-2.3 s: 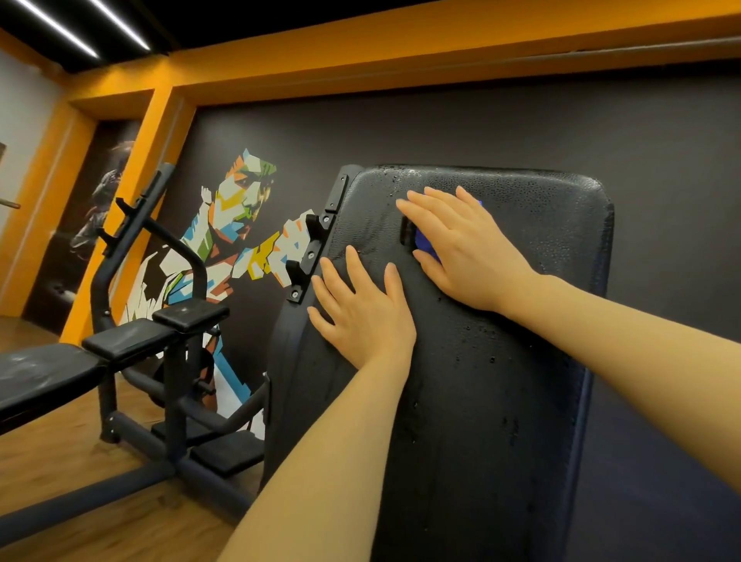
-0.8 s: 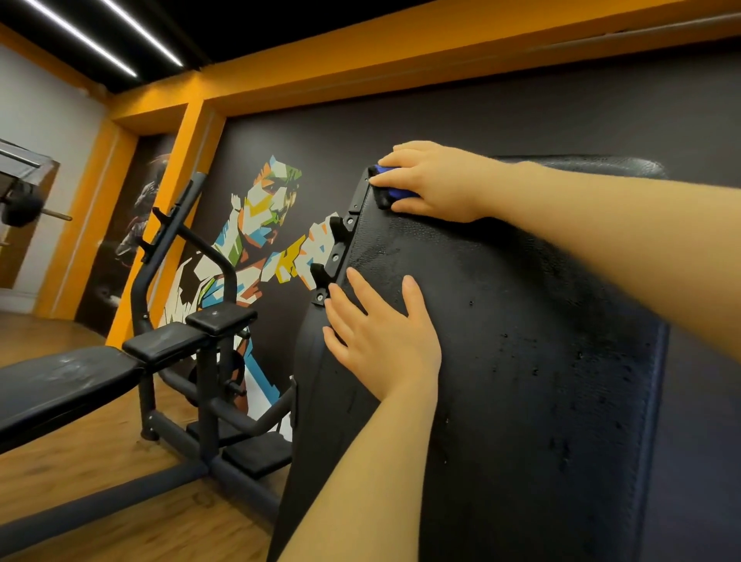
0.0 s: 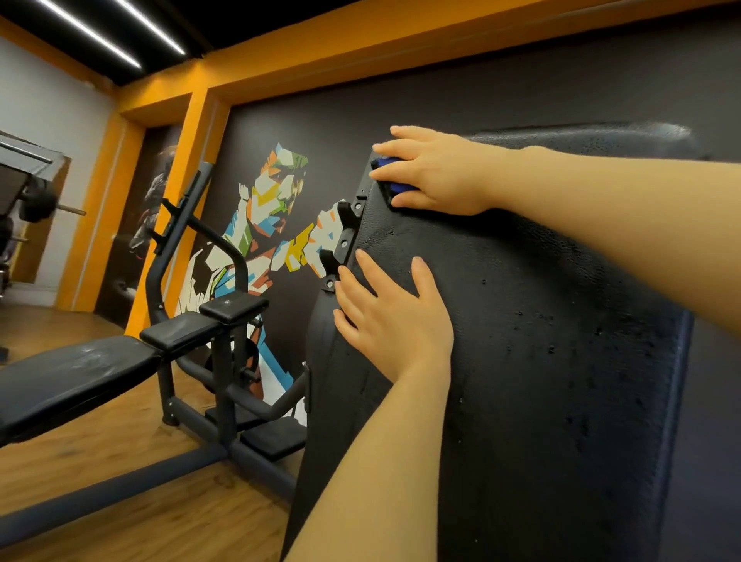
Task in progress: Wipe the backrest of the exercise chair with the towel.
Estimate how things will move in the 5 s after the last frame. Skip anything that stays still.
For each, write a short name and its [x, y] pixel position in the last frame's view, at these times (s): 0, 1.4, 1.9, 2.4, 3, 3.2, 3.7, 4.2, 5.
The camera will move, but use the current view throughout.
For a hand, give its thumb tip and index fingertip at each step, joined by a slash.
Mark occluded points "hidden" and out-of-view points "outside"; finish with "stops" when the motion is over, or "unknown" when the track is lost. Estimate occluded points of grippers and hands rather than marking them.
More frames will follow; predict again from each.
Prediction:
blue and black towel: [394, 181] [394, 206] [478, 217] [389, 219] [476, 227] [472, 225] [367, 241] [421, 258] [373, 255]
left hand: [414, 261]/[356, 250] [412, 263]/[355, 250] [413, 265]/[357, 253] [414, 265]/[356, 252] [416, 277]/[361, 256] [404, 333]/[347, 298] [400, 339]/[348, 305] stops
right hand: [391, 198]/[372, 167] [393, 215]/[372, 193] [474, 230]/[459, 209] [384, 224]/[366, 206] [472, 240]/[455, 221] [470, 238]/[449, 215] [364, 259]/[351, 236] [414, 271]/[404, 251] [365, 270]/[352, 248]

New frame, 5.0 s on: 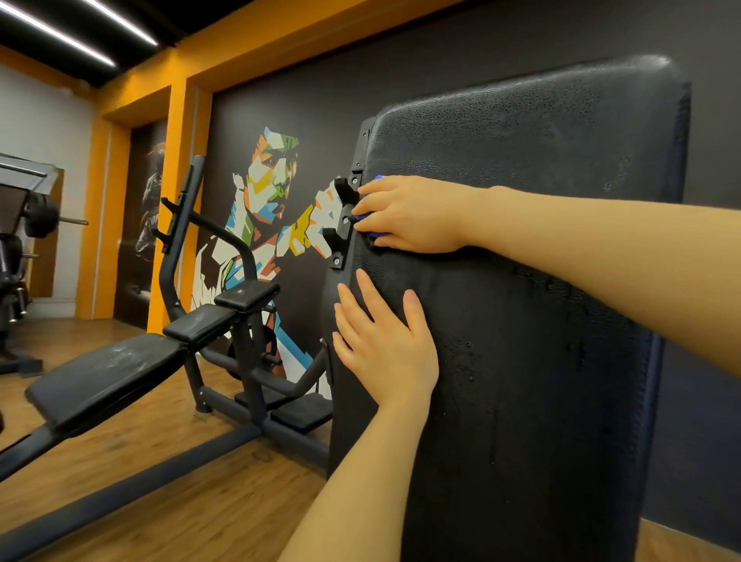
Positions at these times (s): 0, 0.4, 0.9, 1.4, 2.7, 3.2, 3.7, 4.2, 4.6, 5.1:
blue and black towel: [375, 222] [439, 235] [414, 236] [385, 245] [461, 265] [486, 238] [478, 243] [473, 321] [492, 213] [487, 307]
left hand: [410, 298]/[358, 273] [410, 297]/[358, 272] [410, 300]/[359, 273] [413, 298]/[359, 274] [407, 310]/[359, 280] [423, 288]/[413, 236] stops
right hand: [369, 237]/[355, 218] [437, 252]/[423, 235] [414, 251]/[402, 232] [382, 257]/[369, 239] [459, 275]/[445, 249] [480, 263]/[479, 222] [468, 256]/[471, 224] [468, 331]/[471, 292] [490, 223]/[497, 194] [484, 310]/[487, 272]

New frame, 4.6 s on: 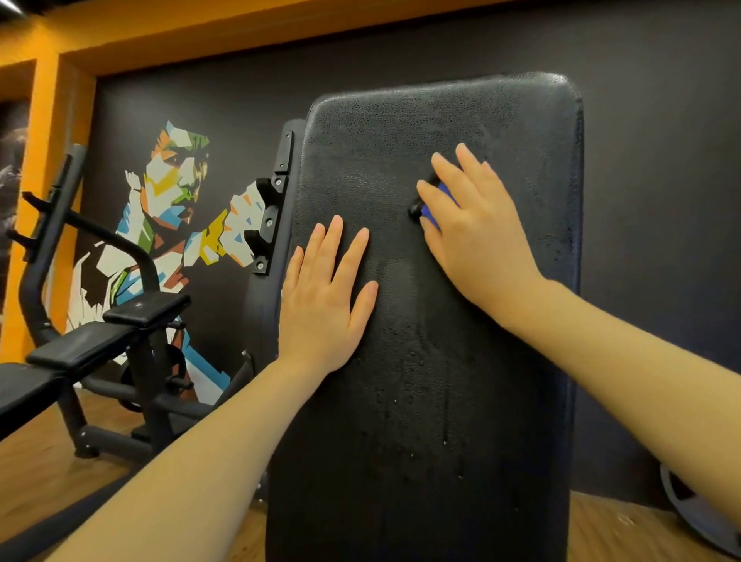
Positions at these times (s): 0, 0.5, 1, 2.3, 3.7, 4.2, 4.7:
blue and black towel: [432, 203] [432, 292] [452, 214] [480, 209] [503, 272] [501, 218] [498, 291]
right hand: [431, 211]/[435, 185] [430, 294]/[430, 258] [448, 224]/[453, 194] [474, 218]/[481, 182] [488, 284]/[497, 238] [492, 228]/[499, 189] [482, 305]/[491, 256]

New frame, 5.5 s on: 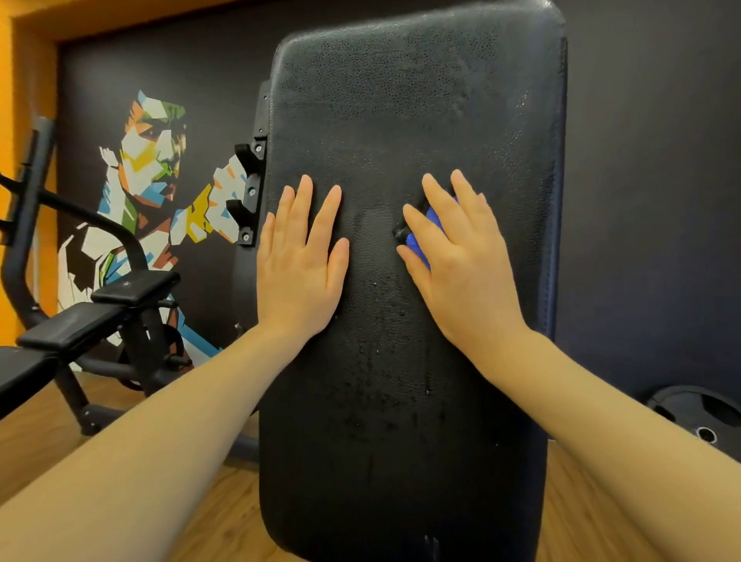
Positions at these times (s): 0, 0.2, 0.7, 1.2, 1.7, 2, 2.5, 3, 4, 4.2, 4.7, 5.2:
blue and black towel: [420, 236] [404, 296] [407, 260] [409, 279] [427, 268] [438, 239] [442, 312] [455, 242] [490, 218] [492, 267] [497, 260] [488, 257]
right hand: [410, 240]/[419, 206] [395, 304]/[399, 267] [400, 267]/[404, 231] [400, 290]/[407, 249] [417, 278]/[422, 231] [429, 253]/[440, 211] [428, 322]/[437, 274] [443, 249]/[454, 207] [476, 227]/[484, 186] [475, 281]/[483, 234] [484, 272]/[486, 228] [476, 269]/[479, 225]

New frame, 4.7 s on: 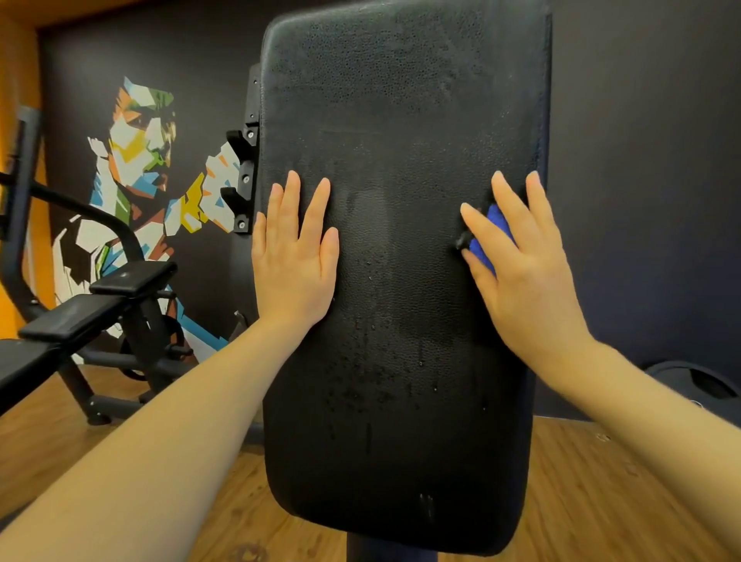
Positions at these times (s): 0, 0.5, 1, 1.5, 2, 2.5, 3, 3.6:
blue and black towel: [485, 236] [477, 234] [460, 274] [450, 274] [377, 232] [257, 178] [285, 203] [329, 213]
left hand: [329, 228]/[319, 180] [329, 229]/[319, 181] [327, 233]/[303, 191] [285, 272]/[245, 283] [304, 287]/[256, 286] stops
right hand: [474, 249]/[475, 206] [465, 246]/[468, 203] [447, 286]/[446, 244] [444, 282]/[437, 243] [380, 256]/[365, 216] [265, 203]/[258, 172] [286, 216]/[261, 195] [340, 229]/[321, 208]

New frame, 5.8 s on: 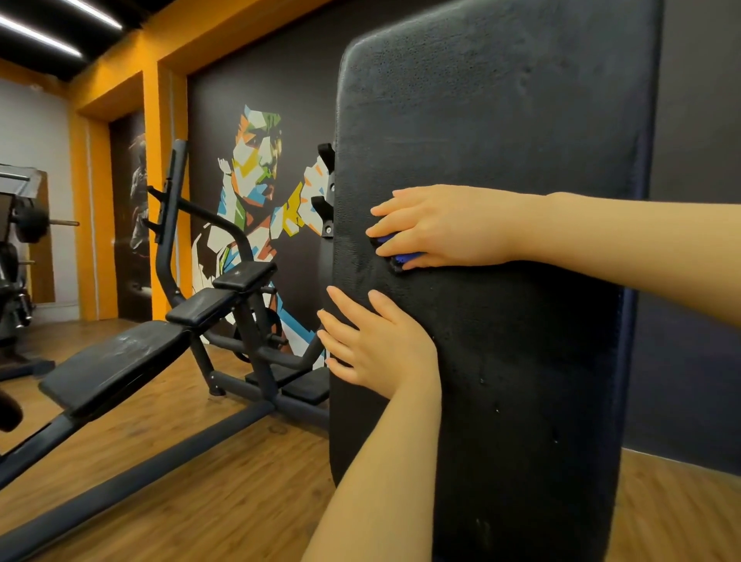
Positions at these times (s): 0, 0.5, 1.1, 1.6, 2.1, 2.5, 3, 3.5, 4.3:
blue and black towel: hidden [341, 247] [425, 268] [439, 256] [418, 251] [427, 337] [423, 239] [438, 339] [456, 334]
left hand: [370, 298]/[328, 292] [370, 298]/[328, 292] [368, 296]/[326, 291] [394, 318]/[367, 270] [393, 335]/[376, 284] stops

